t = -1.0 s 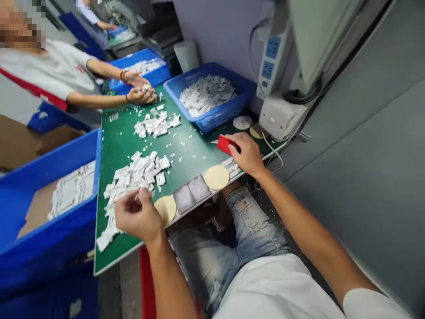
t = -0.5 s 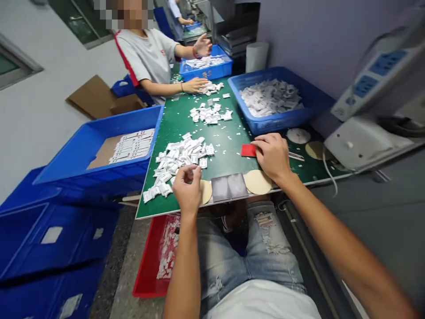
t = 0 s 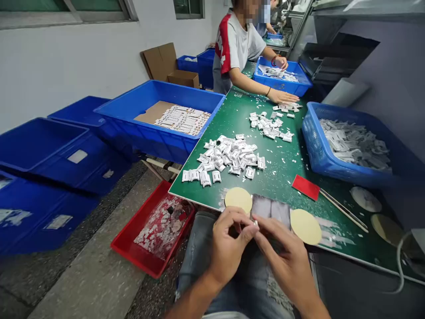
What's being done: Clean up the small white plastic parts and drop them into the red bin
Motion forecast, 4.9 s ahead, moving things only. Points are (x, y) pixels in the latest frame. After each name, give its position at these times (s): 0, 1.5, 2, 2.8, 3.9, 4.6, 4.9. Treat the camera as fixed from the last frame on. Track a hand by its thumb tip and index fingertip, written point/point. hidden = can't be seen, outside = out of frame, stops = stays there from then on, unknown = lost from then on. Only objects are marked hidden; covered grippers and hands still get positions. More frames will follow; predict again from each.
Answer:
small white plastic part: (254, 225) (227, 193) (244, 195) (229, 228) (236, 196) (233, 201) (238, 196)
small white plastic part: hidden (329, 224) (310, 218) (354, 259) (337, 224) (328, 226) (318, 223)
left hand: (258, 228)/(257, 230) (231, 197)/(228, 179) (242, 202)/(244, 203) (227, 230)/(237, 221) (232, 199)/(235, 200) (233, 202)/(237, 204) (235, 199)/(240, 198)
right hand: (257, 237)/(253, 218) (328, 229)/(320, 222) (317, 227)/(310, 224) (349, 267)/(345, 248) (347, 247)/(344, 236) (335, 236)/(325, 226) unknown

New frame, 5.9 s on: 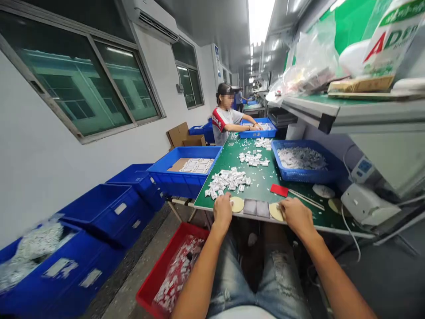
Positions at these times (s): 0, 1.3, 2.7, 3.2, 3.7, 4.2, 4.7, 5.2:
small white plastic part: (231, 203) (238, 201) (233, 204) (234, 202) (237, 200) (234, 194) (234, 205) (234, 205)
small white plastic part: (280, 207) (286, 205) (278, 211) (278, 209) (277, 206) (276, 198) (280, 211) (279, 208)
left hand: (231, 203)/(232, 200) (232, 200)/(235, 203) (235, 200)/(235, 201) (235, 200)/(235, 202) (234, 202)/(235, 204) (236, 195)/(237, 195) (234, 200)/(237, 201) (232, 206)/(235, 207)
right hand: (280, 205)/(280, 210) (285, 209)/(281, 203) (278, 207)/(278, 209) (280, 207)/(279, 208) (282, 209)/(279, 210) (279, 198)/(277, 198) (281, 207)/(280, 209) (282, 209)/(282, 212)

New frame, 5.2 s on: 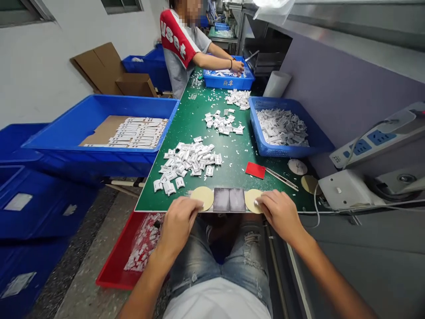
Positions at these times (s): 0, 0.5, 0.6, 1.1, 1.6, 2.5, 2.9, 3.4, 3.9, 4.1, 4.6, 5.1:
small white plastic part: (199, 208) (219, 222) (213, 203) (225, 192) (202, 227) (175, 185) (172, 190) (175, 190) (167, 188) (167, 195) (174, 192) (198, 194)
small white plastic part: (257, 202) (245, 214) (262, 196) (236, 191) (266, 217) (296, 189) hidden hidden hidden hidden (295, 193) (261, 194)
left hand: (196, 210)/(201, 210) (221, 218)/(224, 216) (213, 205)/(217, 196) (222, 202)/(223, 204) (203, 221)/(205, 220) (179, 185)/(175, 187) (178, 187)/(175, 191) (182, 187)/(175, 188) (170, 191)/(164, 186) (174, 191)/(168, 187) (176, 198)/(170, 187) (201, 195)/(202, 191)
right hand: (261, 205)/(260, 206) (249, 210)/(244, 208) (261, 202)/(255, 191) (240, 199)/(237, 200) (269, 216)/(263, 212) (291, 191)/(296, 187) (295, 195)/(292, 187) (294, 195)/(291, 185) (296, 194)/(294, 184) (296, 195)/(291, 186) (294, 195)/(296, 187) (261, 197)/(261, 196)

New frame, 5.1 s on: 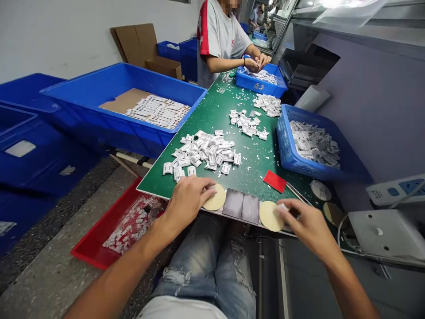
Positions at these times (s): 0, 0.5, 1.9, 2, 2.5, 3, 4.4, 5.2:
small white plastic part: (211, 188) (216, 178) (217, 192) (213, 181) (238, 182) (209, 182) (243, 239) (248, 174)
small white plastic part: (282, 207) (289, 193) (273, 214) (282, 198) (279, 193) (281, 201) (273, 246) (255, 178)
left hand: (215, 190)/(216, 185) (226, 184)/(224, 178) (226, 190)/(224, 186) (216, 185)/(215, 180) (248, 191)/(244, 185) (221, 186)/(212, 179) (256, 246)/(242, 235) (253, 181)/(254, 174)
right hand: (282, 210)/(279, 209) (283, 199)/(281, 197) (270, 209)/(269, 208) (279, 202)/(279, 202) (273, 198)/(273, 196) (283, 206)/(282, 201) (284, 258)/(286, 250) (262, 185)/(255, 176)

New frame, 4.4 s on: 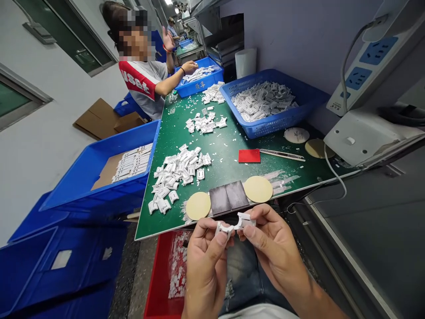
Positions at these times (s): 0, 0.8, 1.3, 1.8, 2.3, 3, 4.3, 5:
flat red rectangular block: (249, 156) (249, 156) (262, 156) (267, 156) stops
small white plastic part: (224, 230) (215, 169) (243, 153) hidden hidden (238, 157) stops
small white plastic part: (245, 222) (226, 168) hidden hidden hidden (243, 154) stops
small white plastic part: hidden hidden hidden (174, 181) (172, 194) (169, 222) (194, 215) (192, 197)
small white plastic part: hidden hidden hidden hidden hidden (236, 147) (262, 193) (257, 177)
left hand: (224, 232)/(217, 229) (220, 172)/(219, 165) (248, 156)/(245, 150) (178, 181)/(180, 175) (199, 161)/(205, 157) (166, 219)/(164, 207) (197, 209)/(200, 206) (196, 206)/(197, 204)
right hand: (248, 228)/(251, 219) (229, 171)/(222, 166) (263, 161)/(265, 152) (235, 157)/(237, 155) (215, 160)/(204, 156) (233, 155)/(229, 152) (262, 188)/(260, 191) (262, 180)/(262, 187)

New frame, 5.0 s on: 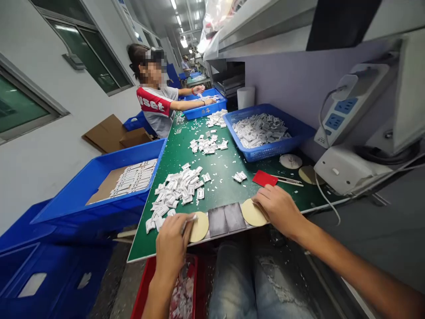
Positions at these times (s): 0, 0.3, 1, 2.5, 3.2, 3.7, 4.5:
small white plastic part: (192, 218) (176, 246) (191, 229) (179, 243) (182, 223) (195, 228) hidden
small white plastic part: (255, 201) (273, 207) (254, 205) (271, 208) (268, 201) (256, 214) (250, 190)
left hand: (195, 228)/(196, 226) (184, 251)/(185, 237) (193, 233)/(193, 229) (176, 247)/(179, 242) (187, 223)/(184, 212) (198, 226)/(200, 226) unknown
right hand: (260, 204)/(260, 211) (277, 214)/(269, 207) (258, 206)/(254, 204) (279, 216)/(273, 209) (263, 202)/(263, 189) (256, 211)/(250, 209) (248, 196)/(247, 198)

